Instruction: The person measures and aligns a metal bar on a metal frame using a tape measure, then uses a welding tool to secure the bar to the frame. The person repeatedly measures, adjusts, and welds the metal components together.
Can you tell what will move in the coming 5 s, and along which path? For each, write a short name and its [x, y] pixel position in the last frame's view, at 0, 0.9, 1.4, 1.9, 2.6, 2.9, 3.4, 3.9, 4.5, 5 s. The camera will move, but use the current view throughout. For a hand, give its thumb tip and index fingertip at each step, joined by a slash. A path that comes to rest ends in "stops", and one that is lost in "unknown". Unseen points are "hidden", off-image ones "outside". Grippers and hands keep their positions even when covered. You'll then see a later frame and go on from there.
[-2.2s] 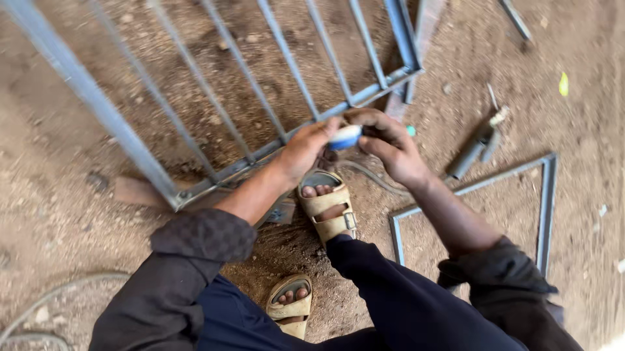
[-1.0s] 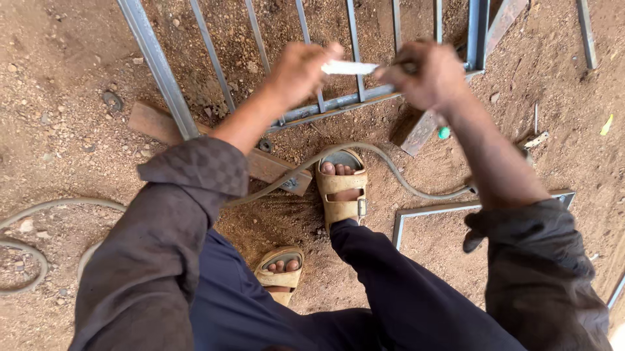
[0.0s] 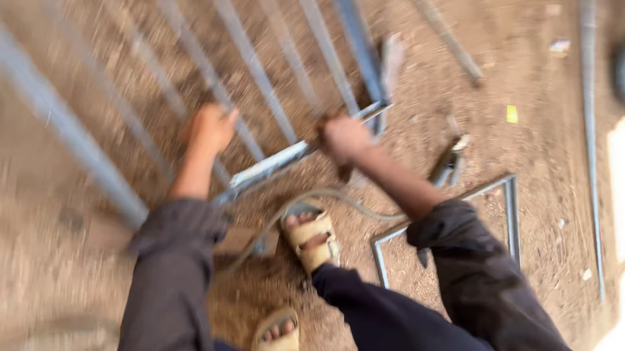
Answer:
blue and white tape measure: [327, 137] [326, 130] [320, 142] [320, 141] [366, 200] [398, 265] stops
welding electrode holder with cable: [449, 164] [449, 164] [449, 164] [449, 164] [449, 164] [447, 173] [460, 154] [327, 183] [323, 190] [321, 193]
thin metal bar: [210, 78] [223, 109] [240, 137] [241, 139] [201, 105] [205, 108] [207, 87] [238, 129] [238, 132] [219, 101]
left hand: [234, 113]/[227, 113] [231, 107]/[222, 110] [232, 117]/[228, 129] [231, 117]/[228, 131] [213, 112]/[212, 118] [220, 130]/[225, 129] [234, 121]/[229, 128] [233, 117]/[229, 130] [231, 115]/[228, 127] [235, 121]/[231, 133]
right hand: [315, 142]/[327, 139] [312, 139]/[321, 131] [303, 147]/[321, 142] [304, 146]/[319, 139] [370, 183]/[380, 178] [442, 177]/[451, 158] [491, 149]/[456, 139] [337, 211]/[336, 165] [332, 219]/[337, 170] [322, 223]/[331, 174]

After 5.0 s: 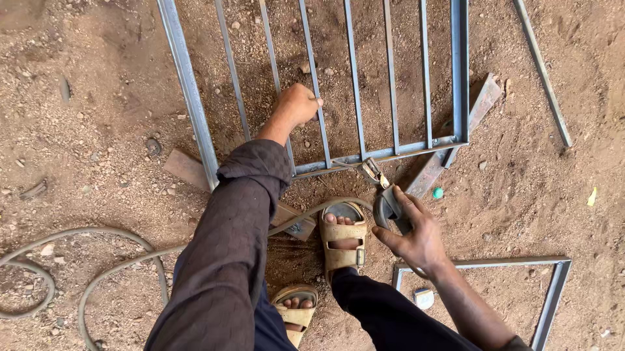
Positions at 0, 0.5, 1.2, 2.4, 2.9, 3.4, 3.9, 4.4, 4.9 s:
blue and white tape measure: [424, 297] [424, 297] [424, 297] [424, 297] [424, 297] [424, 297] [427, 297] [473, 232] [417, 138]
welding electrode holder with cable: [390, 205] [384, 208] [378, 214] [389, 215] [401, 211] [507, 231] [509, 217] stops
thin metal bar: [314, 78] [316, 119] [313, 114] [310, 100] [303, 89] [312, 101] [312, 105] [330, 136] [330, 136]
left hand: [322, 103]/[314, 112] [318, 98]/[312, 105] [314, 100]/[308, 109] [314, 105]/[309, 111] [308, 105]/[305, 110] [315, 100]/[311, 106] [314, 96]/[312, 101] [383, 116]/[377, 117] [380, 117]/[377, 126]
right hand: [377, 232]/[401, 187] [371, 227]/[396, 191] [361, 231]/[385, 198] [365, 234]/[382, 201] [374, 227]/[389, 194] [515, 220]/[514, 224] [416, 295]/[434, 281] [485, 228]/[465, 215] [390, 149]/[419, 126]

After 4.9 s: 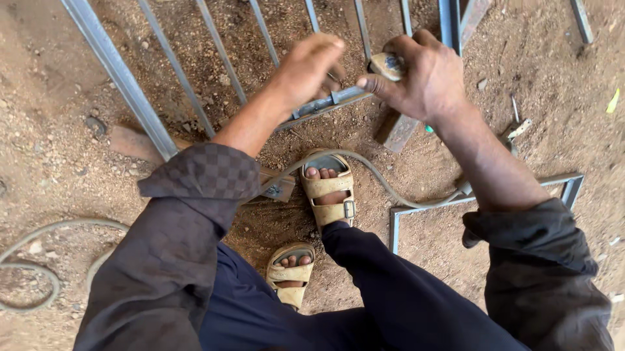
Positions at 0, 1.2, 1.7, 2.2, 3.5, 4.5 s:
blue and white tape measure: [389, 65] [403, 52] [407, 52] [416, 46] [430, 162] [430, 162]
welding electrode holder with cable: [510, 141] [510, 141] [510, 141] [510, 141] [534, 130] [401, 136]
thin metal bar: [312, 18] [328, 60] [329, 57] [331, 54] [322, 31] [320, 45]
left hand: [340, 46]/[341, 59] [319, 21]/[314, 28] unknown
right hand: [358, 85]/[392, 51] [395, 57]/[417, 39] [396, 60]/[419, 46] [404, 58]/[426, 47] [566, 133]/[533, 111] [390, 154]/[414, 119]

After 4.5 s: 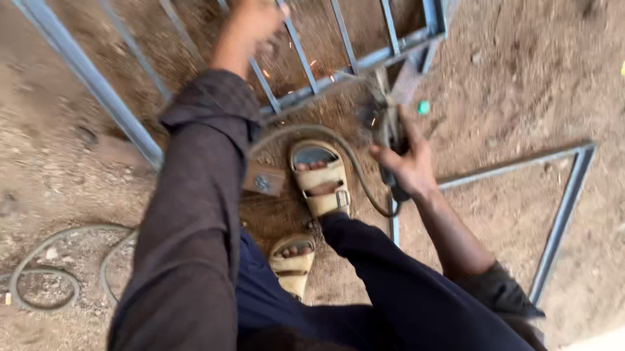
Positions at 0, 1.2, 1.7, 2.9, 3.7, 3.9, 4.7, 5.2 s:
welding electrode holder with cable: [389, 137] [378, 145] [380, 144] [506, 153] stops
thin metal bar: [298, 47] outside outside outside stops
right hand: [377, 157]/[403, 116] [362, 164]/[388, 116] [363, 163]/[389, 117] [518, 130]/[538, 126] [508, 131]/[527, 131] [507, 131]/[526, 131] [504, 132]/[527, 131] [507, 133]/[534, 132]

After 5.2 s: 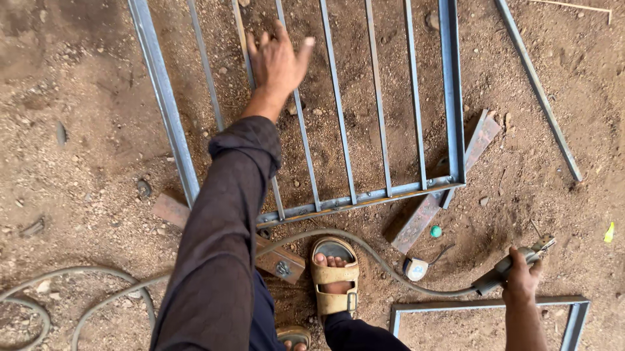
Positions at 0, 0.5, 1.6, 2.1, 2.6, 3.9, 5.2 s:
blue and white tape measure: [416, 269] [416, 269] [416, 269] [416, 269] [416, 269] [464, 281] [530, 251]
welding electrode holder with cable: [508, 267] [500, 269] [515, 278] [619, 289] [501, 240] [524, 245] [524, 245]
left hand: [308, 43]/[273, 22] [326, 56]/[266, 27] [327, 50]/[273, 20] unknown
right hand: [509, 249]/[534, 253] [501, 248]/[526, 251] [528, 247]/[535, 251] outside [494, 228]/[526, 237] [439, 284]/[433, 256] [457, 246]/[462, 209]

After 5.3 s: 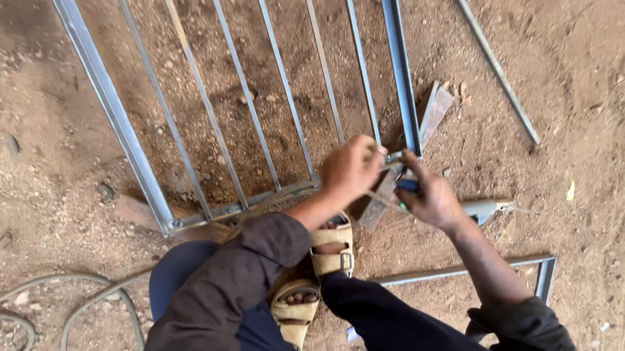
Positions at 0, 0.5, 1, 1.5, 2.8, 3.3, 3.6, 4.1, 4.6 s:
blue and white tape measure: [408, 184] [392, 229] [393, 146] hidden hidden [356, 105] [360, 97] [378, 82] [384, 98]
thin brownish metal bar: [326, 78] [321, 45] [332, 96] [329, 94] [314, 51] [328, 97] [324, 90] [315, 76] [323, 113]
left hand: [384, 150]/[375, 149] [331, 41]/[316, 51] [323, 48]/[309, 56] [325, 52]/[313, 61] [318, 39]/[311, 53] [316, 36]/[307, 41] unknown
right hand: [403, 192]/[406, 155] [395, 232]/[386, 223] [411, 199]/[407, 182] [386, 164]/[371, 149] [356, 178]/[342, 153] [406, 153]/[403, 129] [391, 155]/[397, 133] [374, 118]/[392, 80] [385, 134]/[393, 134]

